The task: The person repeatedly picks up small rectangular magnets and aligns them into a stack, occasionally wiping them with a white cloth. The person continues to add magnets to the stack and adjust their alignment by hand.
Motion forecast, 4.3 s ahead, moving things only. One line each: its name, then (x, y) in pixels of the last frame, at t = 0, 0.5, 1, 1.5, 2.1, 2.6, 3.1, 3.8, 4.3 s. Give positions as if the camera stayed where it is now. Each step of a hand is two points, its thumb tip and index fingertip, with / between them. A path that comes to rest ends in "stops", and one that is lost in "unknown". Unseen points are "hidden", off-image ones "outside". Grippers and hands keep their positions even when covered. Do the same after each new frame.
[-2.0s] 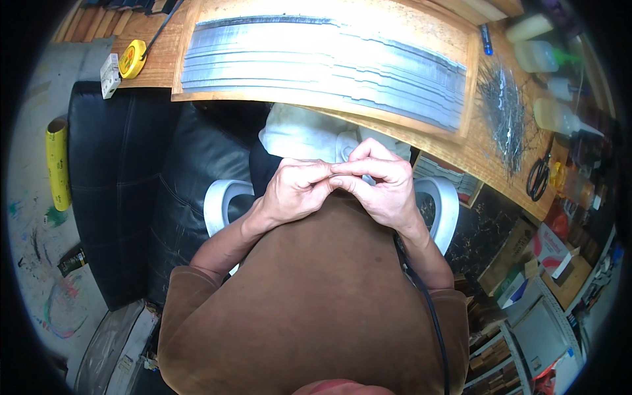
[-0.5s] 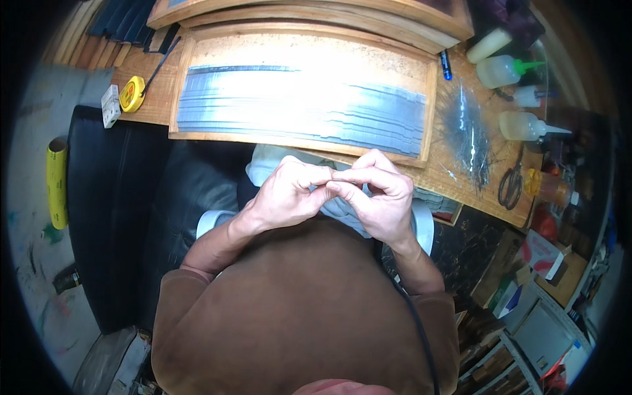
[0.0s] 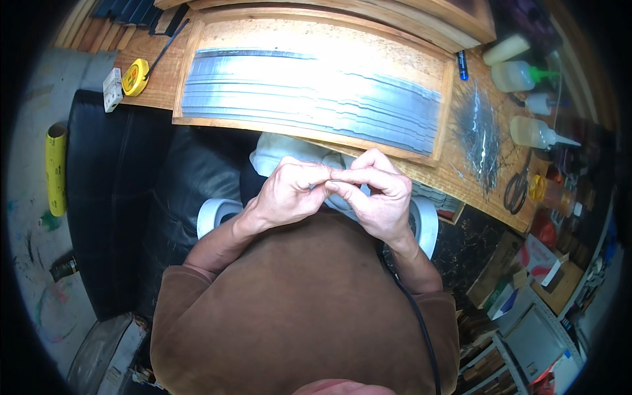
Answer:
stack of thin silver metal pieces: (327, 182) (322, 178) (319, 181) (318, 180) (317, 181) (318, 181) (319, 177) (363, 165) (368, 164)
left hand: (334, 185)/(344, 177) (327, 182)/(337, 171) (327, 187)/(333, 176) (327, 185)/(332, 174) (327, 188)/(330, 176) (328, 189)/(330, 177) (328, 183)/(332, 174) (363, 167)/(381, 158) (369, 166)/(387, 159)
right hand: (331, 185)/(335, 174) (325, 184)/(328, 171) (323, 189)/(325, 177) (328, 185)/(333, 177) (329, 185)/(334, 180) (330, 183)/(335, 178) (353, 177)/(358, 176) (370, 169)/(377, 163) (371, 169)/(373, 156)

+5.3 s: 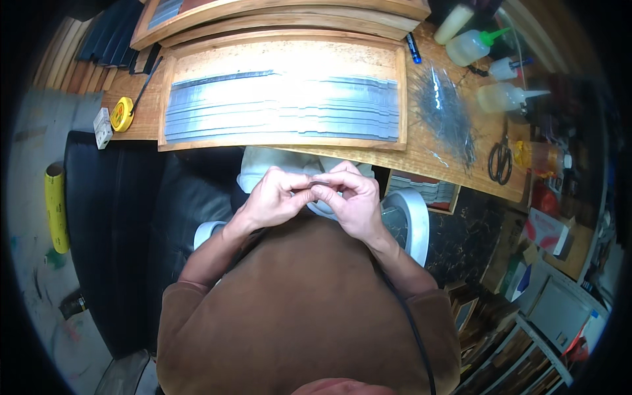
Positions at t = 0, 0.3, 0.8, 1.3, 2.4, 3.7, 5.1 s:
stack of thin silver metal pieces: (314, 185) (298, 186) (298, 191) (295, 194) (295, 197) (301, 193) (329, 201)
left hand: (320, 195)/(320, 189) (307, 191)/(310, 186) (305, 198)/(307, 189) (307, 198)/(311, 184) (310, 200)/(302, 206) (315, 198)/(320, 191) (341, 198)/(345, 198)
right hand: (314, 190)/(312, 180) (298, 188)/(298, 180) (298, 194)/(294, 186) (297, 199)/(295, 188) (297, 199)/(297, 190) (308, 190)/(307, 185) (334, 181)/(331, 179)

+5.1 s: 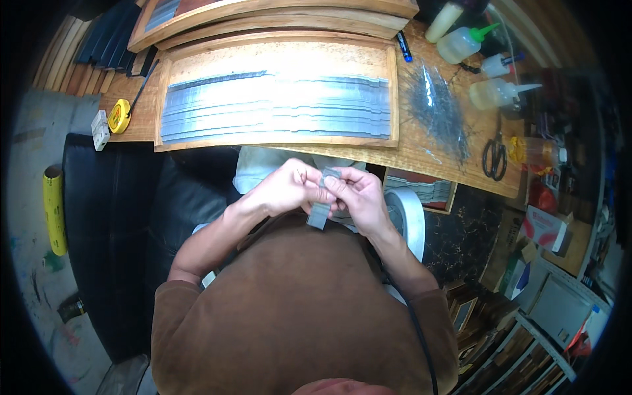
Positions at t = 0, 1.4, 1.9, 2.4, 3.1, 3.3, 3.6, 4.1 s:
stack of thin silver metal pieces: (323, 199) (292, 200) (296, 198) (294, 201) (294, 200) (294, 200) (294, 198) (298, 194)
left hand: (334, 196)/(339, 196) (305, 201)/(301, 207) (305, 203)/(309, 199) (304, 205)/(306, 202) (304, 204)/(308, 195) (304, 204)/(308, 196) (305, 202)/(308, 195) (305, 198)/(310, 188)
right hand: (327, 179)/(324, 177) (293, 201)/(293, 193) (299, 204)/(299, 191) (298, 205)/(297, 193) (299, 201)/(301, 194) (300, 202)/(302, 194) (302, 198)/(306, 193) (316, 190)/(321, 185)

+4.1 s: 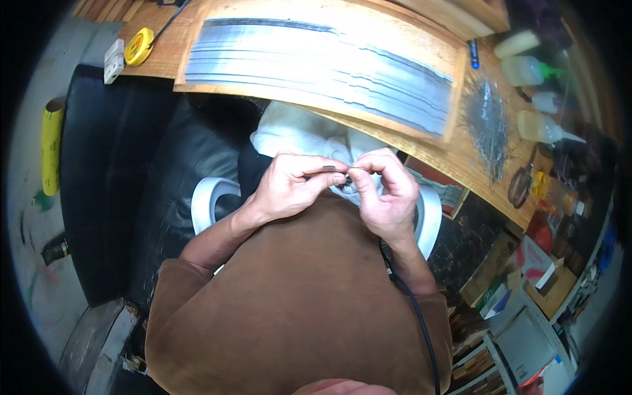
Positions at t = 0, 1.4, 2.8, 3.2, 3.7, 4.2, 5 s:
stack of thin silver metal pieces: (331, 170) (351, 164) (339, 165) (342, 184) (340, 179) (339, 180) (341, 187)
left hand: (338, 176)/(346, 167) (364, 157)/(365, 164) (351, 165)/(355, 156) (353, 178)/(359, 174) (351, 172)/(359, 169) (351, 173)/(357, 173) (351, 173)/(360, 178)
right hand: (355, 171)/(362, 168) (362, 144)/(353, 144) (340, 233)/(376, 135) (330, 230)/(344, 134) (326, 231)/(352, 128) (329, 229)/(354, 129) (330, 216)/(336, 144)

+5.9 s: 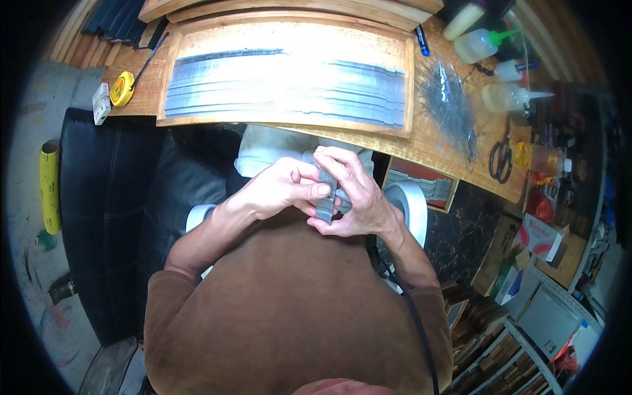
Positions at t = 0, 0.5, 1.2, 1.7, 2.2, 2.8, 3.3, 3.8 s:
stack of thin silver metal pieces: (327, 195) (328, 177) (331, 169) (336, 140) (338, 144) (325, 173) (316, 174) (305, 185)
left hand: (327, 191)/(336, 188) (335, 177)/(339, 178) (339, 179)/(336, 178) (347, 143)/(357, 135) (346, 154)/(351, 150) (334, 167)/(333, 171) (318, 178)/(324, 175) (310, 189)/(314, 190)
right hand: (318, 217)/(317, 154) (341, 171)/(341, 159) (328, 168)/(328, 155) (344, 141)/(342, 129) (344, 150)/(345, 140) (328, 153)/(323, 158) (311, 178)/(311, 167) (306, 189)/(304, 177)

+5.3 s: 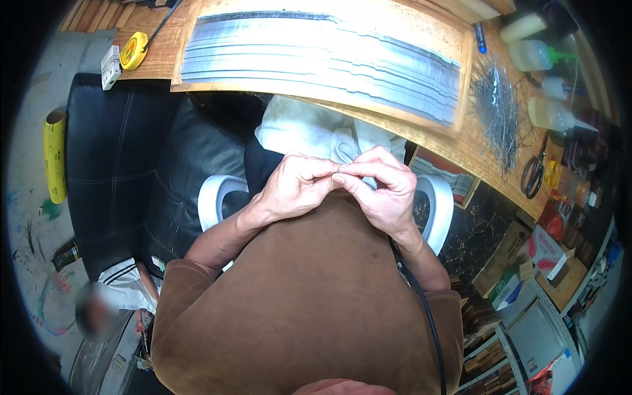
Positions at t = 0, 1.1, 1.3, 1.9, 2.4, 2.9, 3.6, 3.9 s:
stack of thin silver metal pieces: (334, 174) (337, 164) (358, 153) (411, 146) (356, 178) (351, 176) (337, 149) (316, 142)
left hand: (344, 179)/(351, 172) (348, 169)/(357, 156) (367, 159)/(383, 143) (398, 142)/(417, 141) (368, 177)/(374, 174) (358, 172)/(364, 170) (342, 144)/(346, 143) (321, 137)/(324, 133)
right hand: (338, 179)/(340, 169) (393, 164)/(398, 155) (513, 139)/(516, 134) (406, 148)/(413, 139) (363, 158)/(361, 153) (363, 170)/(367, 152) (363, 170)/(364, 165) (341, 167)/(348, 168)

